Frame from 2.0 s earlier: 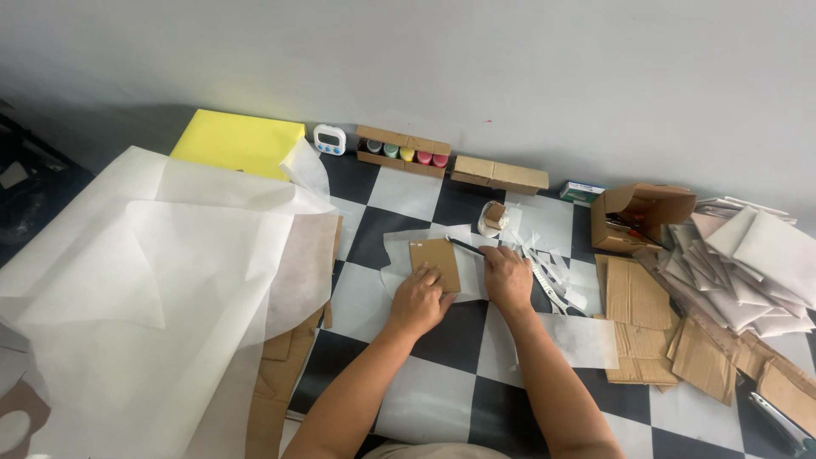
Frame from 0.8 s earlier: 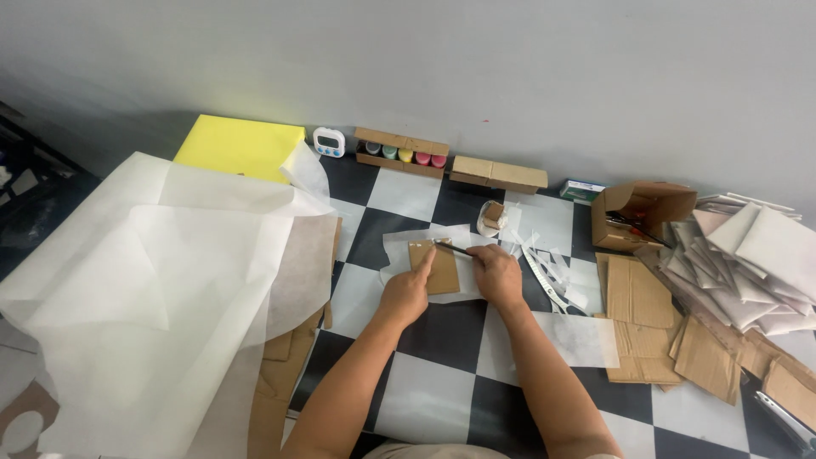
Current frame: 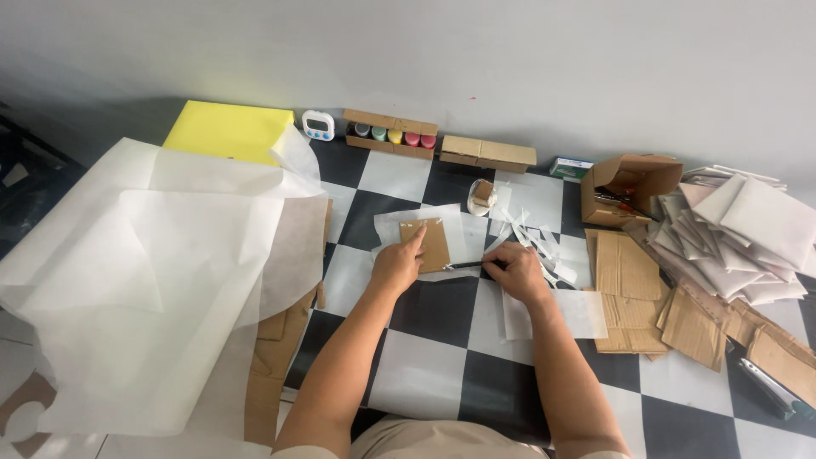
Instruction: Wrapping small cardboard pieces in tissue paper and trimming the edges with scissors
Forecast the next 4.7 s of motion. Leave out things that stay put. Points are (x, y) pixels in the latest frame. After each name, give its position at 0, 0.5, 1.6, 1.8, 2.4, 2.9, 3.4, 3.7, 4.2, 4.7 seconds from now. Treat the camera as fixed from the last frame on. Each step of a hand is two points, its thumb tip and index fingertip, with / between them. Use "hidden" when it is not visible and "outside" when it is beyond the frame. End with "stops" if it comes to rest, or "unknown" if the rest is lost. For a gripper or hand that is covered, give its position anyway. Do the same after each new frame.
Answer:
black pen-like glue applicator: (477, 264) (473, 262) (440, 265) (439, 266) (438, 265) (436, 266) (473, 244) (472, 244) (470, 251) (433, 247)
left hand: (417, 263)/(423, 226) (414, 261)/(425, 229) (410, 254)/(420, 226) (411, 254)/(421, 226) (411, 254)/(420, 226) (411, 255)/(420, 227) (412, 259)/(418, 222) (409, 262)/(422, 224) (410, 262)/(417, 211) (411, 263)/(390, 208)
right hand: (485, 265)/(483, 260) (482, 263)/(479, 258) (450, 265)/(449, 264) (448, 266)/(449, 266) (448, 265)/(451, 264) (446, 266)/(444, 268) (480, 250)/(475, 244) (480, 249)/(473, 245) (478, 254)/(472, 250) (442, 252)/(436, 249)

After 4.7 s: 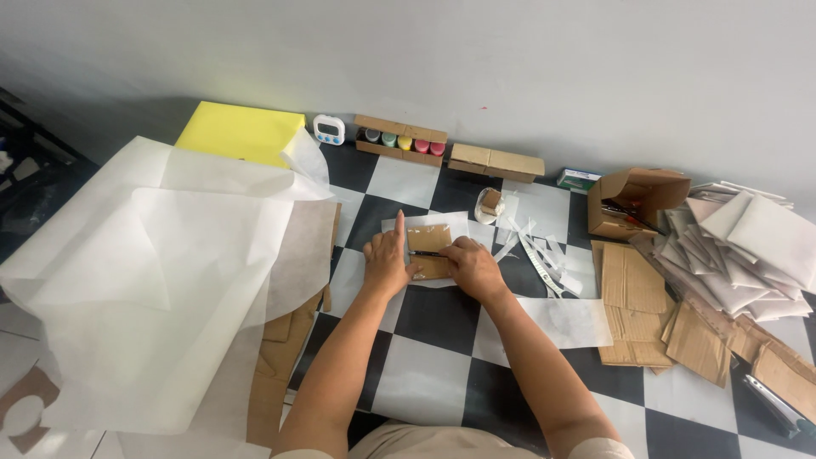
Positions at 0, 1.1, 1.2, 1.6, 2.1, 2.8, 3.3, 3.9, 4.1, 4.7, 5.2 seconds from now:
black pen-like glue applicator: (440, 254) hidden hidden (455, 241) (458, 256) (456, 249) (458, 251) (456, 251) (461, 263) (429, 281) (442, 231)
right hand: (448, 259)/(443, 255) (429, 240)/(431, 246) (434, 237)/(433, 243) (473, 231)/(467, 237) (474, 251)/(466, 257) (472, 246)/(461, 248) (468, 249)/(454, 251) (466, 260)/(453, 251) (471, 259)/(458, 255) (434, 291)/(429, 298) (448, 228)/(443, 224)

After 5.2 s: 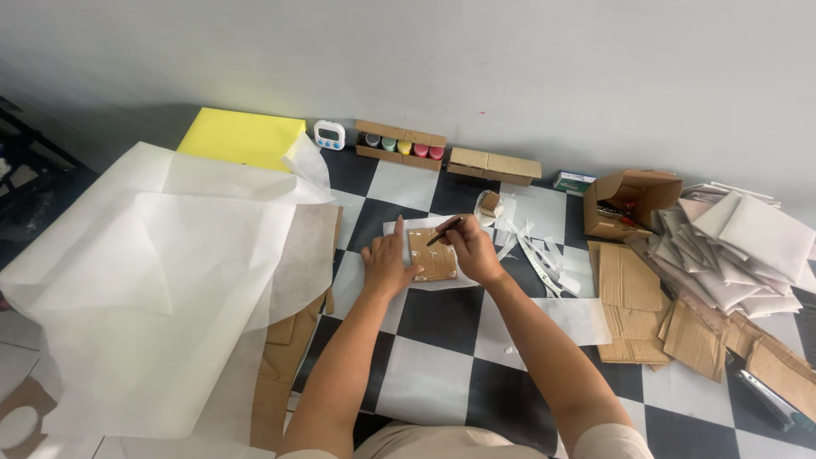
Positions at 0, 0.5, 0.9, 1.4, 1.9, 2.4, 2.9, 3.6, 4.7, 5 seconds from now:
black pen-like glue applicator: (444, 232) (427, 235) (428, 234) (425, 237) (456, 232) (463, 243) (466, 258) (439, 261) (463, 254) (470, 256)
right hand: (449, 230)/(445, 225) (424, 243)/(425, 236) (421, 241)/(424, 235) (419, 243)/(421, 237) (450, 243)/(450, 236) (457, 252)/(457, 245) (458, 265)/(458, 257) (436, 273)/(435, 266) (457, 262)/(456, 254) (464, 263)/(464, 256)

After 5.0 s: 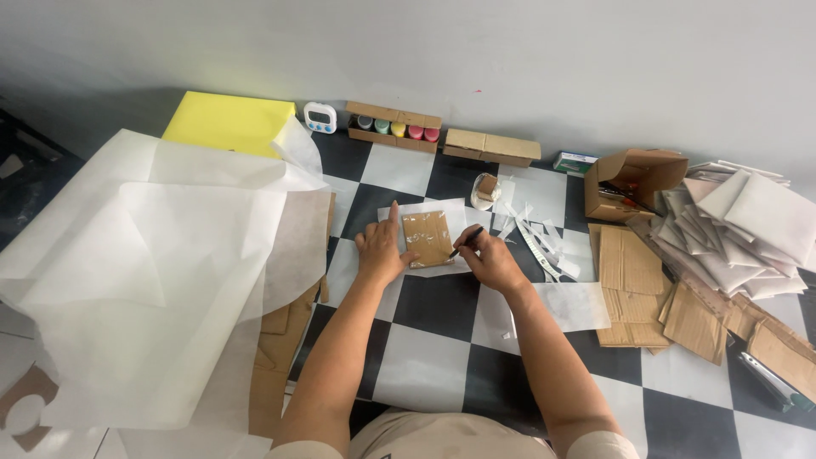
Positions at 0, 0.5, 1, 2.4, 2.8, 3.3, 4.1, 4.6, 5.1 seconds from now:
black pen-like glue applicator: (467, 242) (460, 202) (456, 197) (440, 213) (434, 213) (439, 216) (451, 220) (456, 221) (458, 233)
left hand: (416, 258)/(394, 205) (414, 256)/(397, 222) stops
right hand: (460, 250)/(460, 242) (455, 208)/(454, 201) (452, 204)/(451, 198) (435, 218)/(431, 212) (429, 220)/(426, 214) (435, 222)/(430, 214) (445, 222)/(445, 220) (474, 213)/(474, 208) (466, 238)/(464, 233)

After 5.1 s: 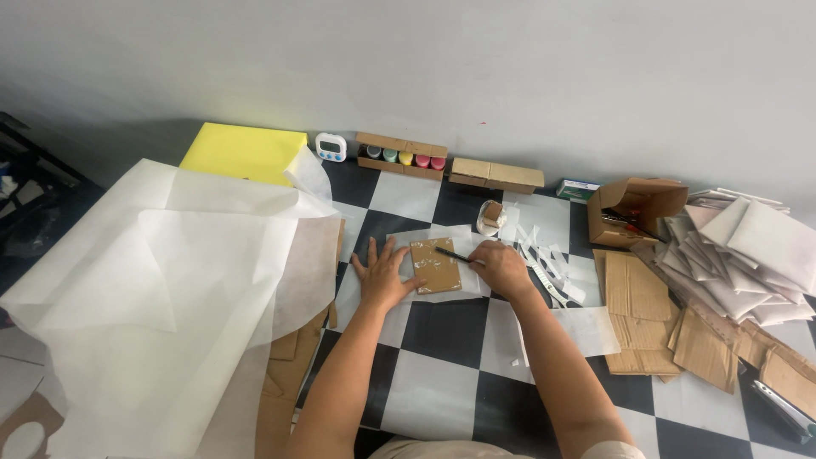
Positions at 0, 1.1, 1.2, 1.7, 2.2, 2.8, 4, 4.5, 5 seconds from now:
black pen-like glue applicator: (464, 259) hidden hidden (448, 240) (512, 260) (520, 270) stops
left hand: (426, 280)/(409, 250) (423, 280)/(410, 249) (422, 280)/(409, 249) (422, 279)/(409, 249) (423, 280)/(409, 251) (422, 280)/(409, 250) (424, 280)/(409, 249) (388, 251)/(379, 251) (410, 268)/(402, 260)
right hand: (472, 264)/(469, 258) (441, 240)/(442, 248) (435, 239)/(437, 245) (451, 238)/(451, 243) (520, 263)/(511, 255) (470, 277)/(482, 265) (452, 285)/(438, 251) (452, 300)/(437, 246) (453, 301)/(437, 246)

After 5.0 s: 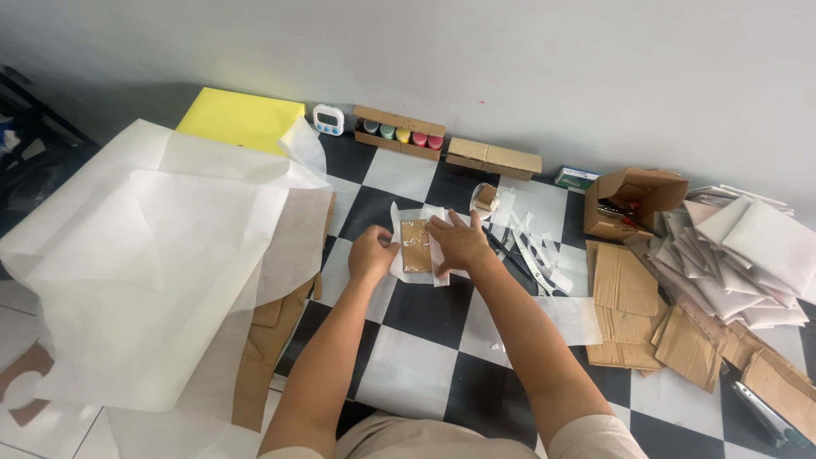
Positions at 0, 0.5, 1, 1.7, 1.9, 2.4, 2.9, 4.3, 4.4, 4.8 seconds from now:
left hand: (398, 246)/(391, 238) (401, 244)/(410, 232) (413, 257)/(409, 233) (431, 279)/(414, 221) (430, 281)/(413, 220) (432, 285)/(415, 215) (429, 283)/(406, 217) (424, 272)/(410, 219) (413, 251)/(405, 219) (422, 277)/(416, 238)

